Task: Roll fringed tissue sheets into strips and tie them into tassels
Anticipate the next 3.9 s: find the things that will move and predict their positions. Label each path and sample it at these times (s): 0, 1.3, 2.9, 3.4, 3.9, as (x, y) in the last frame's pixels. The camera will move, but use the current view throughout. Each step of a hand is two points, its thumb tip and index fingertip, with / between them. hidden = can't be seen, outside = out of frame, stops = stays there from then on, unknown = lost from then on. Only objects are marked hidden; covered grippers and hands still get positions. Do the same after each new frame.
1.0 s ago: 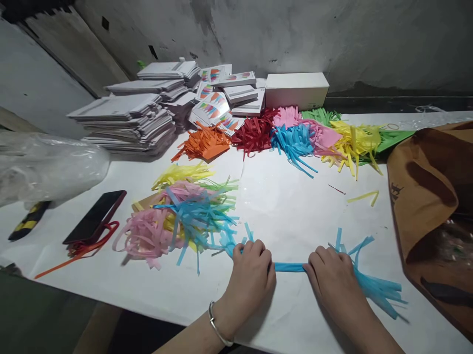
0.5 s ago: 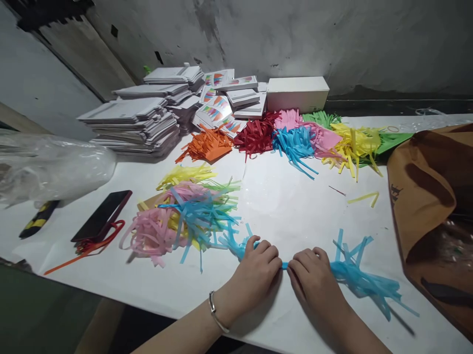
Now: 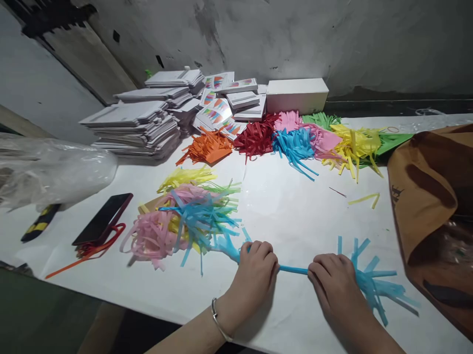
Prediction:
blue fringed tissue tassel: (293, 269) (312, 280) (380, 296) (333, 293) (321, 298)
right hand: (314, 271)/(308, 277) (427, 319)/(402, 317) unknown

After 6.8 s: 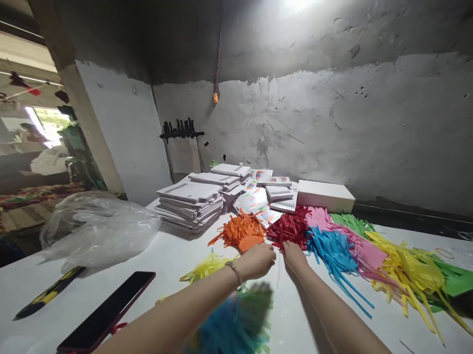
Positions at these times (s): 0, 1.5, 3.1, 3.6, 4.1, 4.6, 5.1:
red fringed tissue sheet: (288, 229) (290, 236) (289, 234) (289, 235) (289, 235) (294, 238) (300, 241)
right hand: (278, 253)/(280, 245) (291, 251)/(294, 251) (290, 251)/(293, 251) (293, 249)/(295, 249) (298, 249)/(298, 250) (311, 252)/(309, 252) (323, 245)/(319, 245)

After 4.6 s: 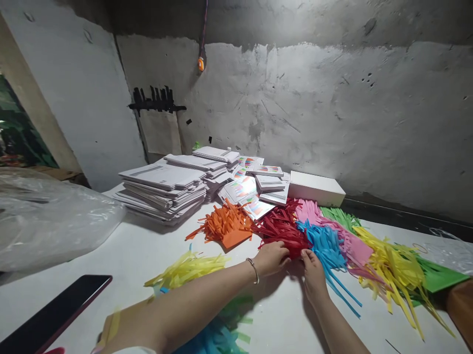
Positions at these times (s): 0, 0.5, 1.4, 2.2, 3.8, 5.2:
red fringed tissue sheet: (285, 234) (291, 237) outside outside hidden outside
left hand: (290, 261)/(288, 257) (292, 247)/(290, 243) (343, 283)/(340, 254) outside unknown
right hand: (301, 249)/(299, 249) (314, 243)/(310, 242) (414, 327)/(408, 316) unknown

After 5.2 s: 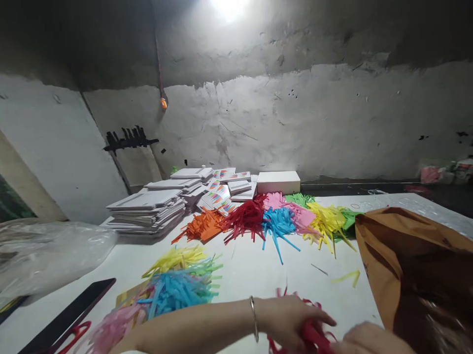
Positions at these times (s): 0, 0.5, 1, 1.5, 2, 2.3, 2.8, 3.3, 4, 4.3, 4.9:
red fringed tissue sheet: (310, 334) (321, 303) outside outside outside outside outside outside outside outside outside
left hand: outside/(331, 337) (275, 282)/(282, 285) outside outside outside outside outside outside outside outside outside

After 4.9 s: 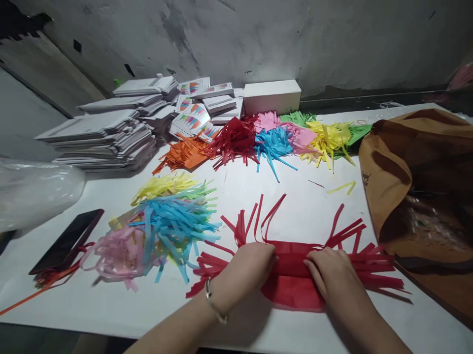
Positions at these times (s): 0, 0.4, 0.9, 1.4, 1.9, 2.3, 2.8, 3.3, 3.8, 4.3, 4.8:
red fringed tissue sheet: (291, 262) (289, 254) (289, 257) (286, 254) (286, 254) (287, 263) (284, 258) (278, 254) (287, 258) (292, 257) (290, 251)
left hand: (269, 257)/(268, 267) (274, 244)/(267, 250) (278, 273)/(280, 276) (265, 247)/(263, 259) (274, 259)/(276, 260) (268, 266)/(270, 273) (267, 256)/(269, 259) (274, 263)/(273, 266) (270, 258)/(271, 264) (276, 261)/(276, 267) (283, 272)/(283, 272)
right hand: (309, 260)/(308, 268) (310, 264)/(296, 259) (308, 272)/(295, 270) (307, 244)/(311, 256) (293, 259)/(291, 270) (313, 266)/(302, 268) (303, 256)/(295, 259) (286, 258)/(282, 271) (311, 261)/(301, 264) (308, 252)/(305, 260) (304, 250)/(294, 257)

